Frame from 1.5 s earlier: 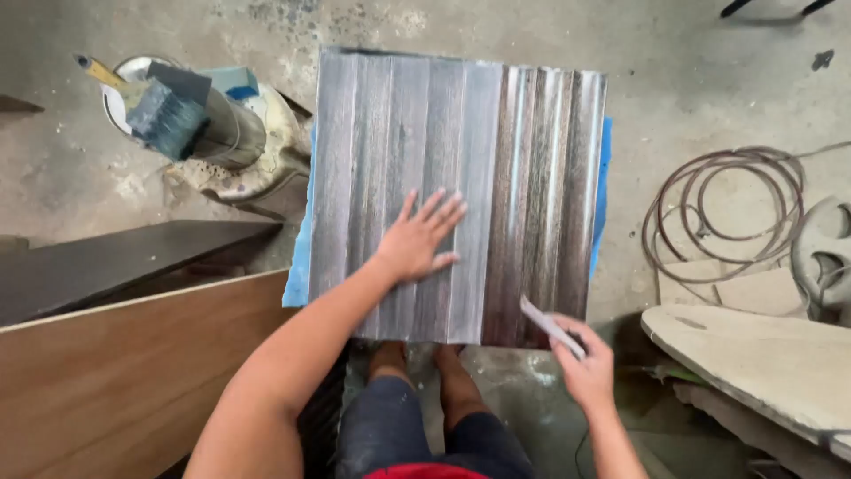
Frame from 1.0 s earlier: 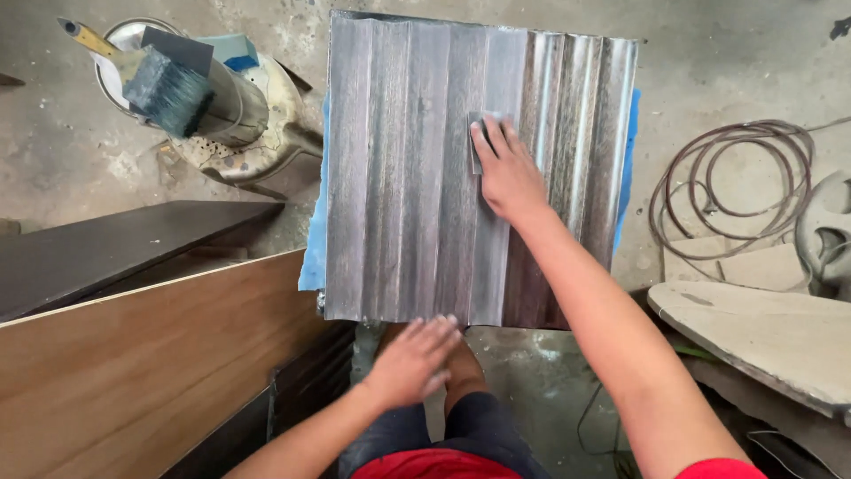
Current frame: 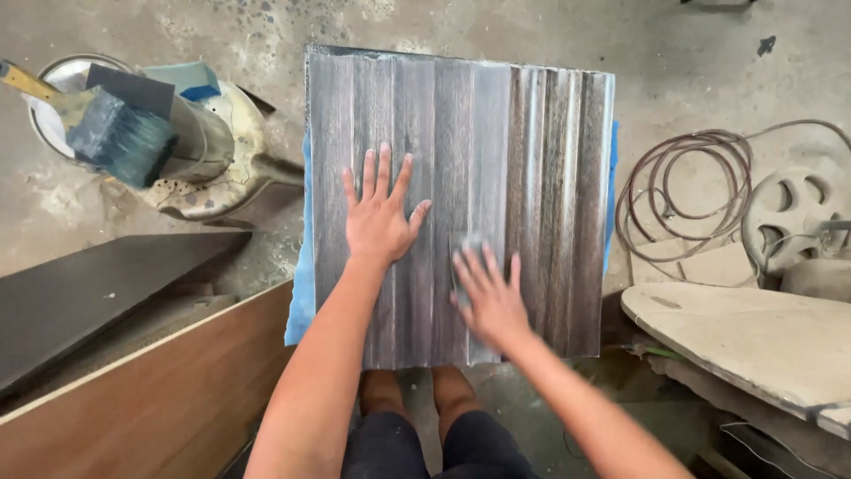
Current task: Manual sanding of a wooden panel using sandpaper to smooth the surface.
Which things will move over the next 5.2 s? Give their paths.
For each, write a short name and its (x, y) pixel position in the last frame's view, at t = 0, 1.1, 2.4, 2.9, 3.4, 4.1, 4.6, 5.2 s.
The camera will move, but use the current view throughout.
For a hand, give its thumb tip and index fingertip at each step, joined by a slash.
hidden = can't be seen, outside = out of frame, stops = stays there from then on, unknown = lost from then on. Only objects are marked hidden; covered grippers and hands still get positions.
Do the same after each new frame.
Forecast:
folded grey sandpaper: (475, 262) (473, 81) (429, 104) (429, 80) (430, 118) (434, 113) (436, 439) (590, 360)
left hand: (430, 204)/(410, 158) (431, 202)/(409, 159) (429, 205)/(409, 160) (425, 205)/(399, 156) (404, 200)/(394, 154) (404, 191)/(393, 157) (421, 203)/(408, 161) (441, 369)/(405, 319)
right hand: (451, 299)/(451, 258) (445, 115)/(455, 73) (404, 139)/(410, 96) (405, 118)/(414, 72) (407, 159)/(411, 109) (416, 141)/(425, 100) (445, 467)/(430, 435) (602, 367)/(595, 357)

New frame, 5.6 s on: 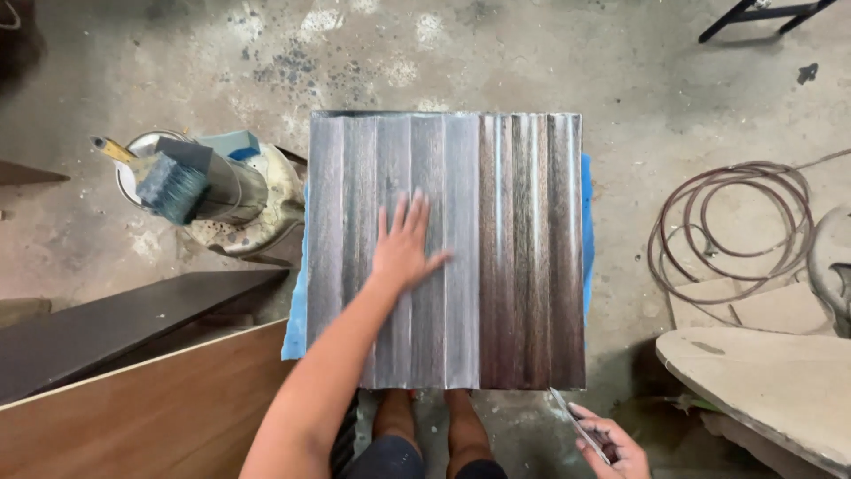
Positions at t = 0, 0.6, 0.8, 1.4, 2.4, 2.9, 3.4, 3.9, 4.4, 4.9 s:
folded grey sandpaper: (578, 427) (589, 426) (601, 425) (550, 433) (473, 249) (473, 251) (470, 234) (484, 293) (477, 129) (467, 134)
left hand: (458, 252)/(427, 198) (501, 474)/(493, 395) (500, 414)/(494, 346) (537, 474)/(513, 397) (528, 294)/(479, 239) (524, 295)/(479, 240) (522, 280)/(479, 224) (530, 343)/(492, 277) (529, 167)/(489, 120) (523, 183)/(485, 128)
right hand: (578, 441)/(576, 427) (605, 444)/(594, 433) (617, 436)/(602, 408) (564, 410)/(559, 420) (529, 236)/(556, 202) stops

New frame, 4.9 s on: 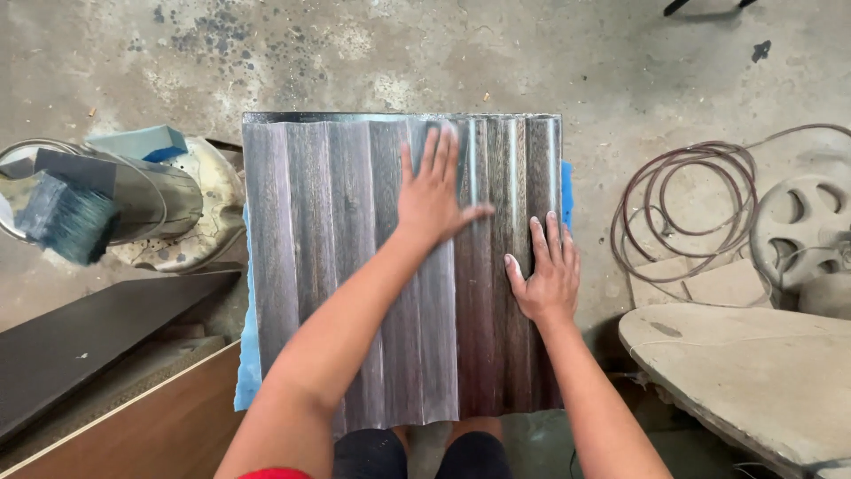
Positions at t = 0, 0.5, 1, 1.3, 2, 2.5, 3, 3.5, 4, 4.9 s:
folded grey sandpaper: (436, 148) (444, 176) (448, 151) (454, 345) (453, 344) (444, 235) (458, 343) (455, 328) (456, 421) (444, 284)
left hand: (500, 207)/(456, 139) (506, 239)/(458, 167) (505, 204)/(462, 136) (505, 407)/(464, 332) (506, 407)/(467, 330) (499, 295)/(464, 222) (506, 406)/(474, 328) (507, 390)/(471, 315) (477, 472)/(467, 417) (498, 341)/(462, 271)

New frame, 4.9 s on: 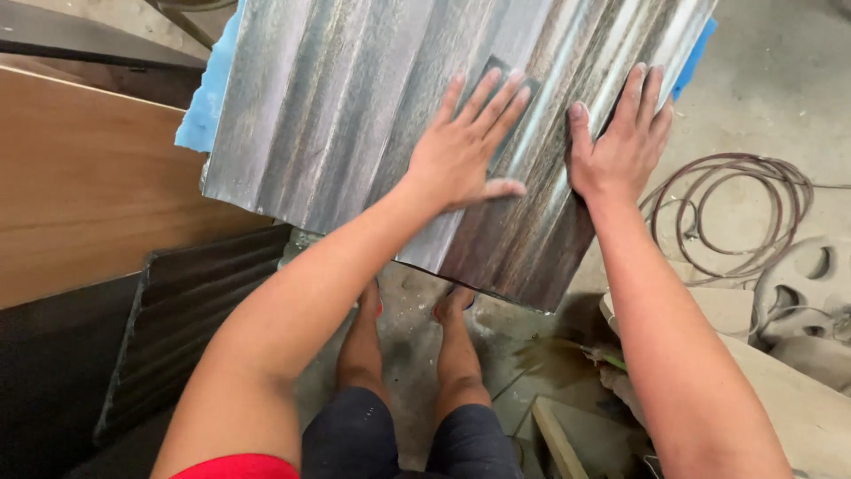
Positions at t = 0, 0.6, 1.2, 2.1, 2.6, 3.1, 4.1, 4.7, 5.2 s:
folded grey sandpaper: (500, 96) (480, 153) (492, 114) (477, 342) (563, 312) (510, 218) (431, 272) (447, 244) (545, 57)
left hand: (532, 195)/(528, 92) (513, 248)/(510, 143) (540, 195)/(524, 97) (448, 343)/(469, 332) (453, 280)/(496, 209) (406, 145)/(410, 84) (424, 79)/outside (426, 88)/(403, 7) (430, 56)/outside
right hand: (580, 104)/(639, 69) (578, 103)/(642, 68) (576, 104)/(639, 66) (459, 361)/(456, 312) (569, 321)/(590, 304) (514, 257)/(504, 188) (390, 301)/(421, 255) (383, 268)/(443, 217) (467, 59)/(543, 25)

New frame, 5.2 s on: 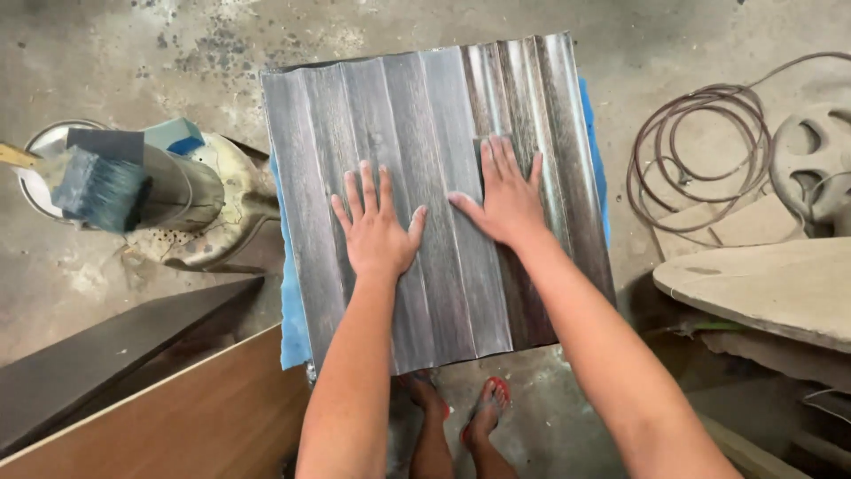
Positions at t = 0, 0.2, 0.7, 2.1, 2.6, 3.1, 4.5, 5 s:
folded grey sandpaper: (497, 165) (509, 232) (495, 165) (488, 120) (491, 121) (493, 122) (480, 63) (480, 95)
right hand: (449, 196)/(482, 146) (461, 274)/(492, 215) (447, 213)/(485, 169) (453, 154)/(478, 112) (447, 164)/(482, 116) (452, 168)/(485, 113) (438, 93)/(467, 54) (459, 117)/(465, 82)

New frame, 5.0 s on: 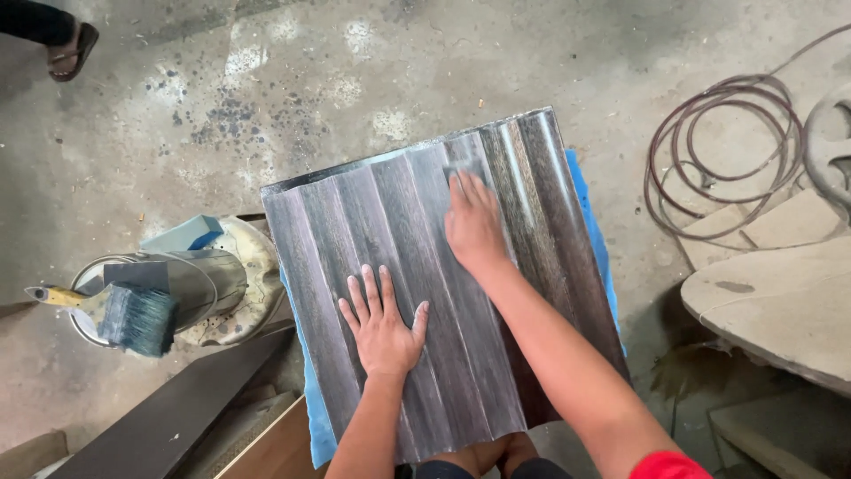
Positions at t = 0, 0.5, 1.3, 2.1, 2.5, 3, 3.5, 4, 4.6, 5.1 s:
folded grey sandpaper: (467, 188) (472, 209) (473, 199) (463, 178) (464, 174) (466, 176) (470, 191) (464, 178) (461, 166) (472, 197)
right hand: (449, 211)/(451, 177) (456, 226)/(455, 194) (453, 218)/(453, 181) (442, 201)/(444, 160) (433, 200)/(440, 153) (439, 200)/(442, 158) (447, 221)/(447, 179) (429, 202)/(442, 162) (419, 202)/(444, 158) (419, 236)/(455, 186)

